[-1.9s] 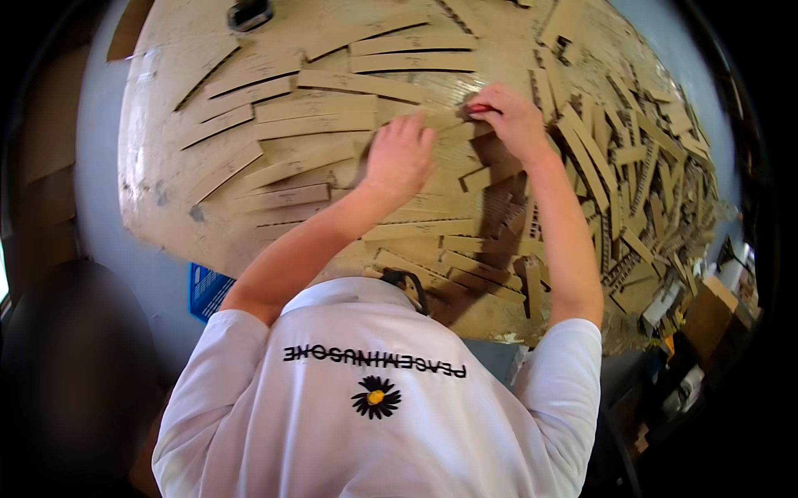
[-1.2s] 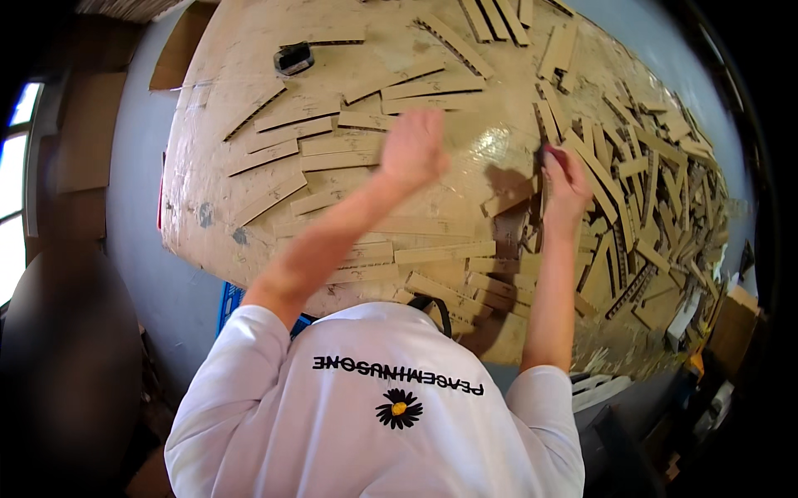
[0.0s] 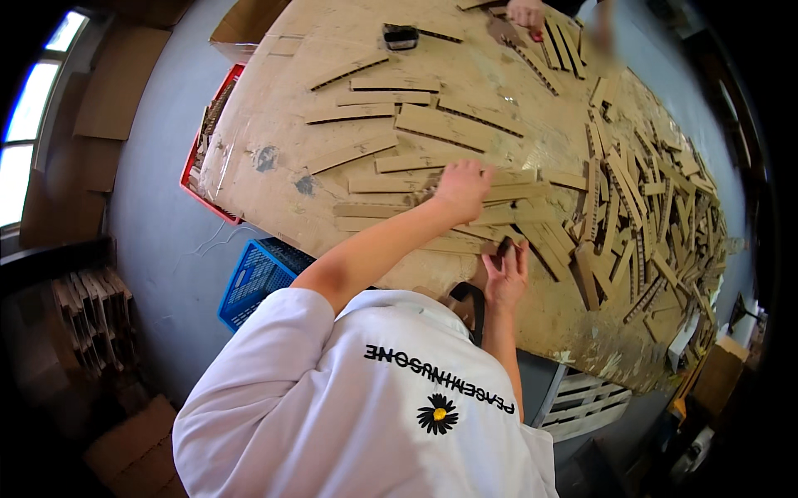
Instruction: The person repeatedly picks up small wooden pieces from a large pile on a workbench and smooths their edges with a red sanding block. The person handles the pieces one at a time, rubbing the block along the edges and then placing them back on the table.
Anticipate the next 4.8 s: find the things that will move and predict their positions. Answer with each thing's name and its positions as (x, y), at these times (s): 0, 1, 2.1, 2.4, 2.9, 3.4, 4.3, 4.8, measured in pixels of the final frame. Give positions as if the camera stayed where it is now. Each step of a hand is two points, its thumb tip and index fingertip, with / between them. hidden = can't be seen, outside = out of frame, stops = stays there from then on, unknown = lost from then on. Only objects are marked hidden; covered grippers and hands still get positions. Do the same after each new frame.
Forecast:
red sanding block: (504, 248) (518, 312) (583, 313) (569, 306) (565, 299) (566, 302) (592, 297) (583, 292)
left hand: (477, 203)/(488, 169) (485, 153)/(486, 128) (542, 293)/(552, 287) stops
right hand: (510, 250)/(523, 240) (518, 310)/(520, 304) (581, 313)/(585, 309) (568, 307)/(571, 304) (563, 300)/(567, 297) (564, 302)/(568, 299) (590, 300)/(592, 299) (581, 293)/(584, 290)

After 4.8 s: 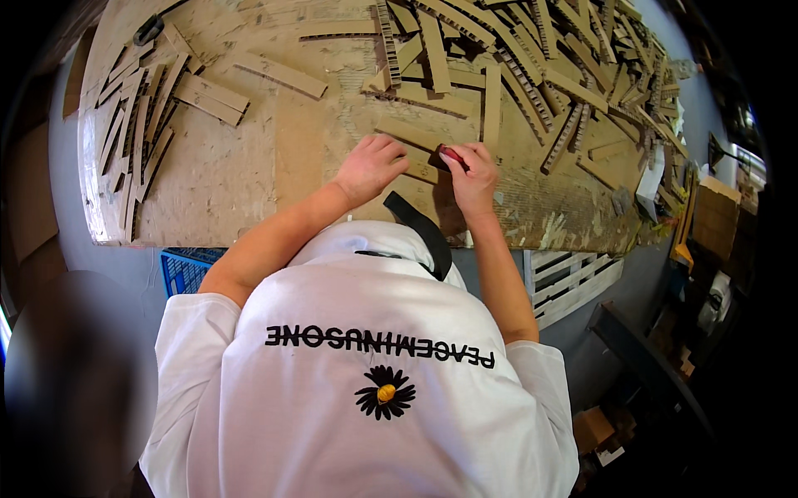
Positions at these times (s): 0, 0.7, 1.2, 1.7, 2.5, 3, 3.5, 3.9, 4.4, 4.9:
red sanding block: (449, 153) (446, 150) (448, 152) (448, 150) (464, 154) (465, 151) (419, 140) (454, 139) (446, 137) (425, 155)
flat tan strip: hidden hidden hidden hidden (381, 31) (405, 142) (389, 143) (404, 145) (406, 155) (396, 156)
left hand: (392, 173)/(402, 166) (394, 169)/(412, 128) (396, 169)/(415, 128) (398, 167)/(416, 130) (408, 66)/(373, 59) (367, 159)/(370, 148) (371, 155)/(371, 144) (358, 164)/(368, 154) (364, 165)/(365, 169) (366, 163)/(367, 167)
right hand: (447, 155)/(450, 150) (442, 152)/(446, 146) (443, 154)/(447, 146) (443, 153)/(448, 145) (460, 155)/(462, 153) (461, 154)/(464, 148) (418, 143)/(417, 134) (452, 147)/(454, 134) (444, 146)/(446, 130) (425, 163)/(423, 148)

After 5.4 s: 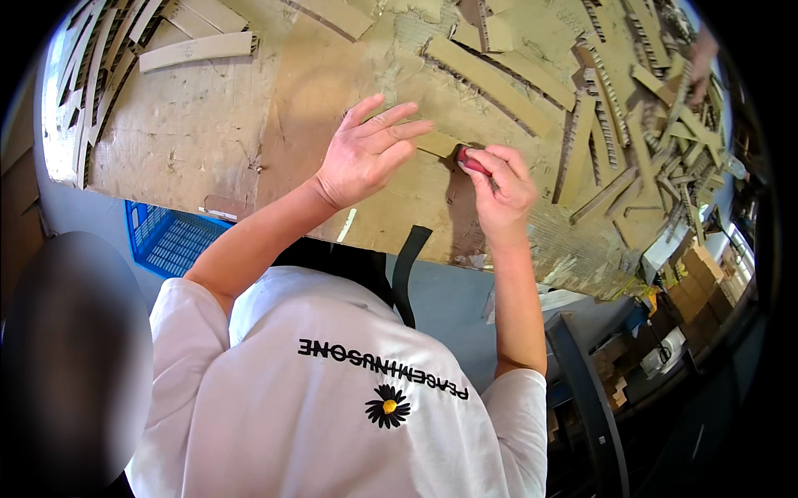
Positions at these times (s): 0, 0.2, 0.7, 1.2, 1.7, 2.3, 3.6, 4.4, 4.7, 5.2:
red sanding block: (471, 159) (471, 157) (474, 156) (471, 153) (474, 150) (536, 125) (515, 108) (553, 101) (533, 76) (533, 79)
flat tan strip: (434, 142) (433, 140) (413, 130) (425, 132) (424, 127) hidden hidden hidden hidden hidden
flat tan strip: (486, 85) (486, 85) (486, 85) (486, 85) (486, 85) (486, 85) (482, 80) outside stops
flat tan strip: (517, 65) (517, 65) (517, 65) (517, 65) (517, 65) (517, 65) (517, 65) (517, 65) (502, 56) (497, 55)
left hand: (398, 146)/(398, 154) (405, 146)/(410, 143) (407, 289)/(415, 281) (395, 141)/(416, 113) (393, 135)/(412, 113) (318, 47)/(326, 14) (461, 84)/(469, 76) outside (461, 66)/(476, 41) (460, 61)/(479, 41)
right hand: (469, 167)/(473, 154) (469, 164)/(474, 152) (470, 162)/(475, 151) (464, 157)/(470, 147) (472, 153)/(480, 145) (527, 122)/(535, 117) (509, 108)/(516, 96) (545, 104)/(553, 96) (526, 81)/(535, 72) (525, 78)/(533, 71)

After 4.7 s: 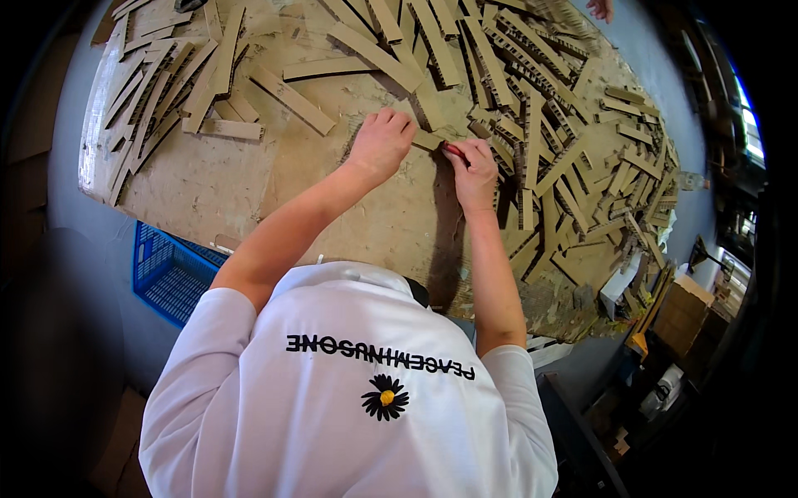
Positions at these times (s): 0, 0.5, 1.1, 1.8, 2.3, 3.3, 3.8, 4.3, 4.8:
red sanding block: (453, 149) (454, 152) (453, 149) (457, 165) (451, 191) (425, 186) (421, 180) (470, 240) (458, 236)
flat tan strip: (375, 56) (375, 56) (375, 56) (376, 57) (410, 177) (397, 170) (395, 169) (450, 207) (447, 211)
left hand: (402, 149)/(412, 129) (402, 145)/(415, 128) (405, 142)/(416, 132) (349, 54)/(366, 38) (378, 170)/(401, 150) (389, 174)/(404, 154) (386, 166)/(392, 156) (417, 198)/(442, 185) (433, 205)/(447, 197)
right hand: (448, 154)/(453, 146) (447, 152)/(453, 145) (449, 151)/(454, 144) (449, 167)/(456, 160) (447, 191)/(453, 186) (420, 183)/(424, 178) (417, 179)/(422, 172) (464, 238)/(471, 233) (454, 234)/(461, 231)

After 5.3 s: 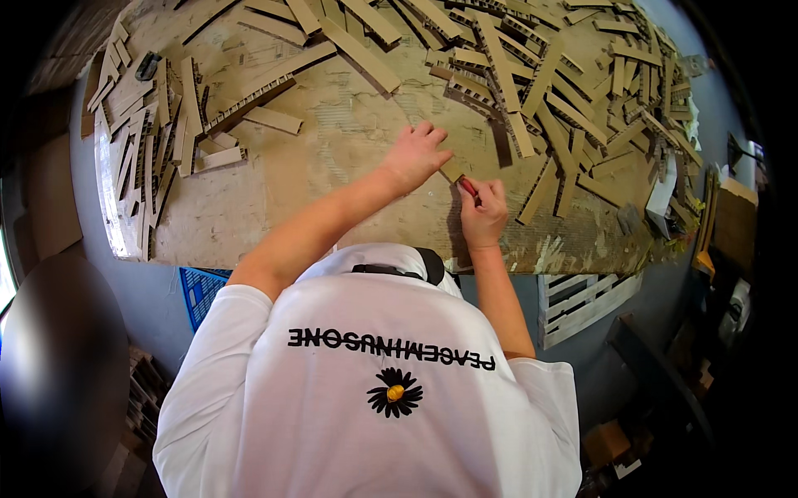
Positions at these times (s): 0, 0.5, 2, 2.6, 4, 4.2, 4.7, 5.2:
red sanding block: (468, 186) (509, 182) (410, 129) (411, 129) (411, 180) (412, 177) (412, 176) (489, 169)
flat tan strip: (360, 56) (360, 56) (382, 128) (375, 125) (374, 177) (373, 175) (371, 172) (348, 170)
left hand: (434, 166)/(447, 154) (218, 128)/(207, 109) (378, 140)/(381, 119) (363, 143)/(366, 119) (348, 184)/(352, 170) (348, 182)/(351, 168) (346, 183)/(351, 167) (320, 187)/(318, 169)
right hand: (463, 186)/(467, 180) (504, 177)/(504, 176) (406, 130)/(408, 123) (406, 131)/(408, 123) (407, 180)/(409, 176) (408, 180)/(410, 174) (408, 180)/(409, 175) (495, 165)/(495, 162)

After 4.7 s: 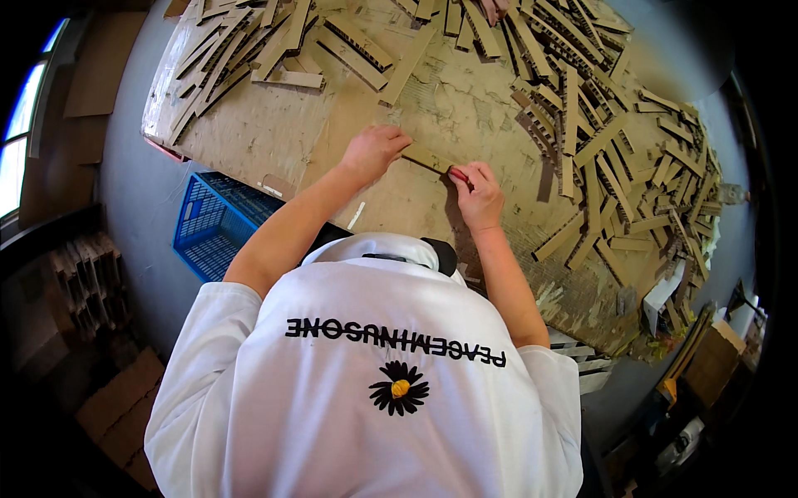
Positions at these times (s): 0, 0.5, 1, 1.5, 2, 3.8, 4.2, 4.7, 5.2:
red sanding block: (459, 174) (527, 197) (406, 79) outside outside (488, 168) (468, 144) stops
flat tan strip: (424, 157) (409, 142) outside hidden hidden hidden hidden hidden hidden
flat tan strip: hidden hidden hidden hidden hidden (457, 141) (443, 136) stops
left hand: (397, 157)/(408, 144) (374, 147)/(381, 130) (266, 18)/(266, 3) (295, 8)/outside (264, 6)/outside (421, 141)/(437, 124) (425, 144)/(436, 126) stops
right hand: (453, 176)/(457, 172) (534, 194)/(534, 193) (406, 69)/(412, 72) outside outside (483, 168)/(491, 163) (465, 147)/(470, 141) stops

